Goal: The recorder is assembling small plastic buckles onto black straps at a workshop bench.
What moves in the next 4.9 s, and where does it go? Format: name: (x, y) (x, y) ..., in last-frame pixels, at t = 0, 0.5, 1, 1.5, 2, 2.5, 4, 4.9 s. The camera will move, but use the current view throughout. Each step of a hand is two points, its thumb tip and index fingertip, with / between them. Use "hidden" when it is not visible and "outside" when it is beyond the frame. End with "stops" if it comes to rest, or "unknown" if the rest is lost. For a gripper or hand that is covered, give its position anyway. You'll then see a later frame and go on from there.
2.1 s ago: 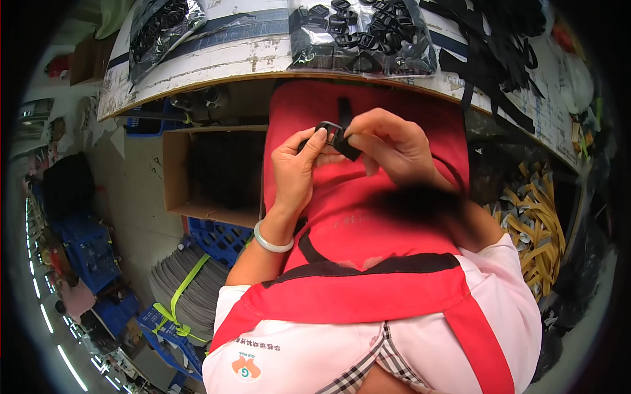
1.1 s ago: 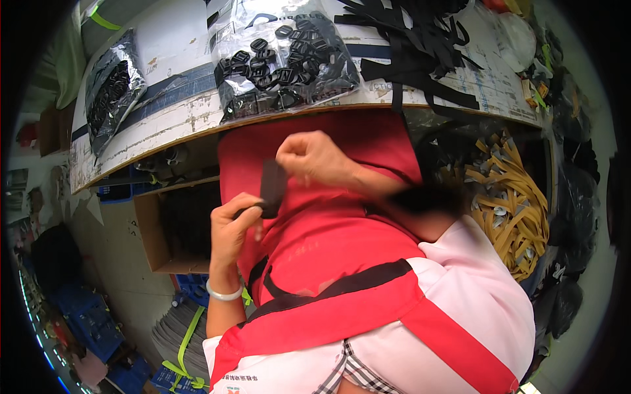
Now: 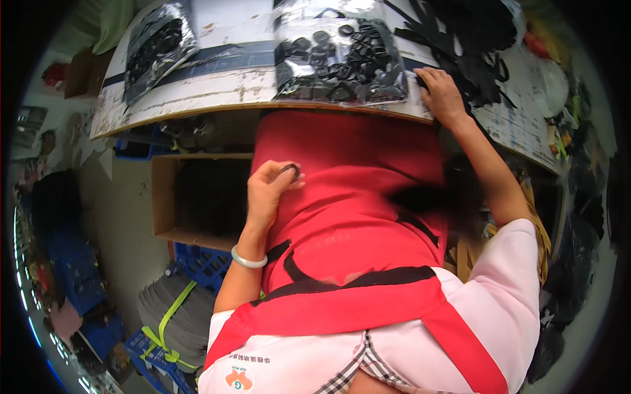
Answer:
black plastic buckle: (291, 171) (303, 160) (328, 150) (328, 146) (330, 151) (325, 149) hidden hidden
black webbing strap: (422, 82) (424, 39) (355, 177) (353, 174) (353, 177) (336, 168) hidden hidden
left hand: (291, 170)/(291, 169) (305, 163)/(304, 158) (326, 154)/(327, 142) (326, 157)/(317, 124) (322, 161)/(308, 126) (320, 150)/(325, 144) (394, 41)/(385, 22) (331, 43)/(339, 52)
right hand: (425, 87)/(419, 71) (444, 55)/(443, 45) (344, 154)/(344, 164) (345, 141)/(341, 148) (341, 142)/(332, 149) (340, 157)/(340, 149) (337, 162)/(336, 169) (367, 109)/(366, 104)

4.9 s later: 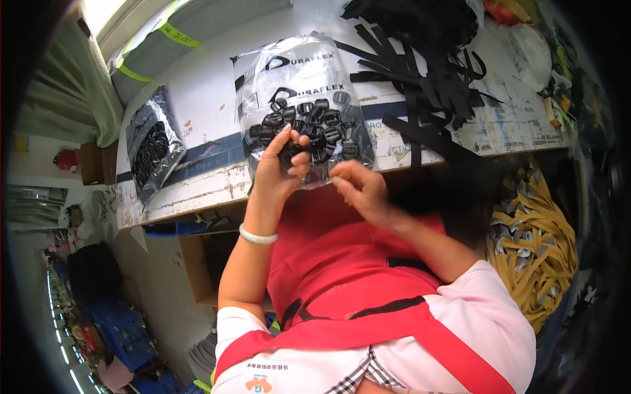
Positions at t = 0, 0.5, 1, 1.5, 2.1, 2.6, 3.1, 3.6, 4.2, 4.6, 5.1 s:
handful of black plastic buckles: (290, 154) (309, 222) (327, 230) (334, 236) (324, 257) (330, 263) (345, 257) hidden hidden hidden (318, 253)
black plastic buckle: (350, 151) (346, 153) (346, 146) (338, 206) (337, 233) (345, 239) (366, 260) (347, 222) (341, 219) (335, 216) (326, 216)
black webbing strap: hidden hidden hidden hidden hidden (470, 148) (406, 110) (365, 245) (358, 242) (346, 232) (336, 234)
left hand: (286, 129)/(295, 137) (310, 199)/(318, 193) (334, 214)/(339, 198) (339, 212)/(345, 207) (332, 234)/(336, 234) (344, 240)/(345, 243) (364, 263)/(368, 258) (345, 230)/(346, 224) (340, 229)/(337, 220) (338, 236)/(336, 226) (321, 220)/(326, 216)
right hand: (337, 182)/(335, 176) (346, 162)/(352, 145) (347, 157)/(352, 146) (347, 208)/(345, 204) (468, 173)/(474, 164) (463, 149)/(458, 156) (406, 106)/(400, 108) (358, 230)/(359, 234) (356, 220)/(350, 223) (347, 219)/(344, 216) (343, 236)/(350, 239)

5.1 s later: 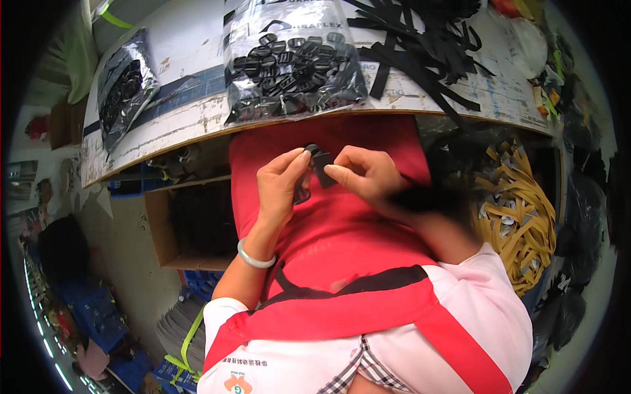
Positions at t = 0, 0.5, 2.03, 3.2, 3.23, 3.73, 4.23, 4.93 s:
handful of black plastic buckles: (301, 194) (297, 205) (281, 213) (298, 213) (298, 213) (296, 191) (294, 192) (289, 193)
black plastic buckle: (313, 152) (315, 174) hidden hidden hidden hidden hidden hidden
black webbing strap: (323, 171) (317, 189) hidden hidden hidden hidden hidden hidden
black plastic buckle: hidden hidden (287, 185) (306, 181) (306, 180) (301, 150) (303, 156) (295, 156)
black webbing strap: hidden hidden hidden hidden hidden (317, 140) (335, 179) (312, 171)
left hand: (306, 156)/(311, 153) (308, 176)/(312, 170) (278, 181)/(295, 185) (300, 183)/(315, 184) (300, 183)/(313, 185) (299, 159)/(308, 166) (306, 167)/(304, 158) (290, 161)/(298, 159)
right hand: (332, 172)/(339, 177) (326, 163)/(325, 171) (385, 68)/(387, 66) (384, 74)/(385, 72) (385, 73)/(384, 71) (343, 132)/(344, 130) (321, 155)/(319, 161) (314, 168)/(313, 162)

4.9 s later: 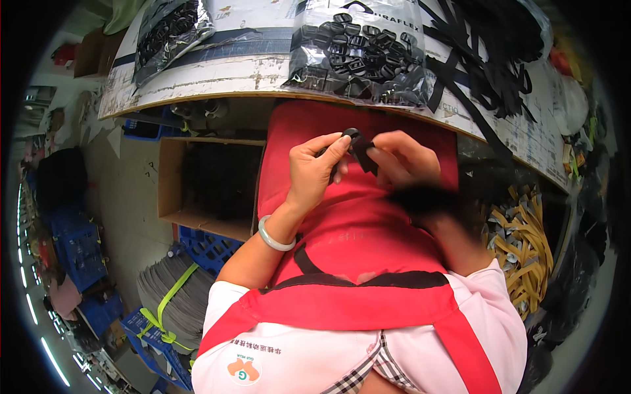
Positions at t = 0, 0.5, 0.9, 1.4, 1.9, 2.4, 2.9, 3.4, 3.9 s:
handful of black plastic buckles: (334, 172) (325, 162) (283, 177) (241, 193) (269, 178) (305, 160) (316, 163) (326, 165) (329, 192)
black plastic buckle: (351, 137) (359, 146) (310, 182) hidden hidden hidden hidden hidden hidden
black webbing strap: (366, 157) (362, 161) (328, 168) hidden hidden hidden hidden hidden hidden
black plastic buckle: hidden hidden hidden (237, 161) (311, 151) (319, 149) (338, 147) (345, 144) (344, 153)
black webbing strap: hidden hidden hidden (434, 66) (437, 63) (357, 177) (367, 176) (371, 173) (381, 190)
left hand: (346, 140)/(352, 141) (349, 150)/(351, 143) (293, 179)/(299, 176) (239, 166)/(240, 157) (315, 155)/(313, 157) (327, 154)/(326, 150) (337, 161)/(335, 152) (344, 157)/(342, 151) (340, 160)/(346, 147)
right hand: (373, 154)/(372, 148) (368, 147)/(369, 143) (359, 138)/(357, 147) (441, 74)/(445, 71) (455, 77)/(455, 68) (350, 160)/(348, 165) (355, 148)/(354, 156) (357, 138)/(354, 129) (355, 147)/(350, 147)

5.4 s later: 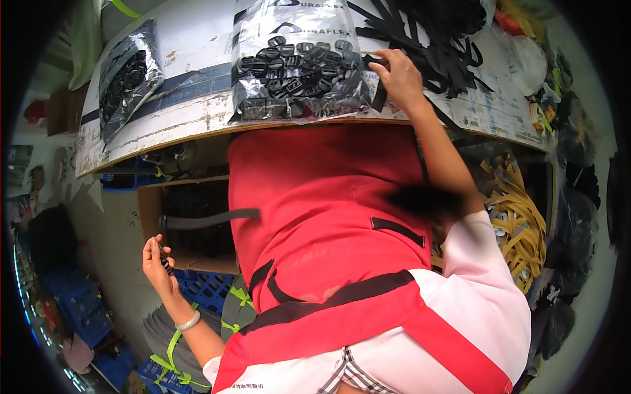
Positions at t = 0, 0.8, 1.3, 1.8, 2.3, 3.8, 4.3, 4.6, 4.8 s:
handful of black plastic buckles: (167, 266) hidden hidden hidden (273, 203) (265, 212) (269, 211) (274, 212) (277, 213)
black plastic buckle: hidden (271, 182) (275, 171) (284, 171) (280, 165) hidden hidden hidden hidden
black webbing strap: (375, 62) (292, 188) (307, 191) (310, 186) (294, 177) hidden hidden hidden hidden
black plastic buckle: hidden hidden hidden hidden hidden (264, 186) (271, 177) stops
left hand: (158, 241)/(159, 235) (277, 183)/(284, 185) (275, 178)/(284, 176) (286, 183)/(286, 175) (278, 173)/(283, 166) (264, 189)/(270, 191) (260, 182)/(274, 184) (262, 182)/(279, 183) (268, 183)/(283, 186)
right hand: (371, 67)/(376, 58) (287, 183)/(283, 178) (293, 173)/(294, 180) (294, 163)/(290, 167) (302, 178)/(299, 172) (306, 179)/(305, 172) (297, 180)/(299, 182) stops

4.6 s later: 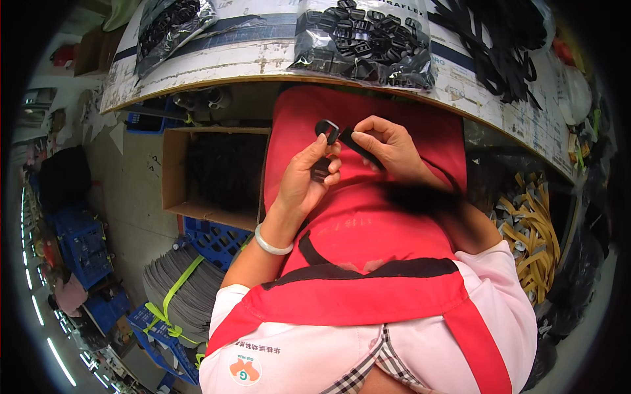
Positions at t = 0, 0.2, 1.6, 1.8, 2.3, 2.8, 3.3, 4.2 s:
black plastic buckle: (327, 131) (329, 132) (337, 145) (338, 145) (339, 134) (344, 131) (345, 131) hidden
black webbing strap: (362, 150) (362, 152) (361, 159) (359, 157) (349, 144) (349, 145) (346, 147) hidden
left hand: (314, 135)/(332, 141) (320, 138)/(335, 145) (327, 148)/(336, 153) (329, 149)/(342, 153) (336, 139)/(344, 135) (339, 139)/(340, 128) (336, 141)/(339, 132) (214, 183)/(214, 176)
right hand: (357, 133)/(355, 138) (354, 136)/(352, 141) (351, 149)/(348, 154) (350, 146)/(344, 144) (358, 144)/(352, 134) (357, 133)/(357, 125) (355, 130)/(352, 130) (460, 65)/(459, 56)

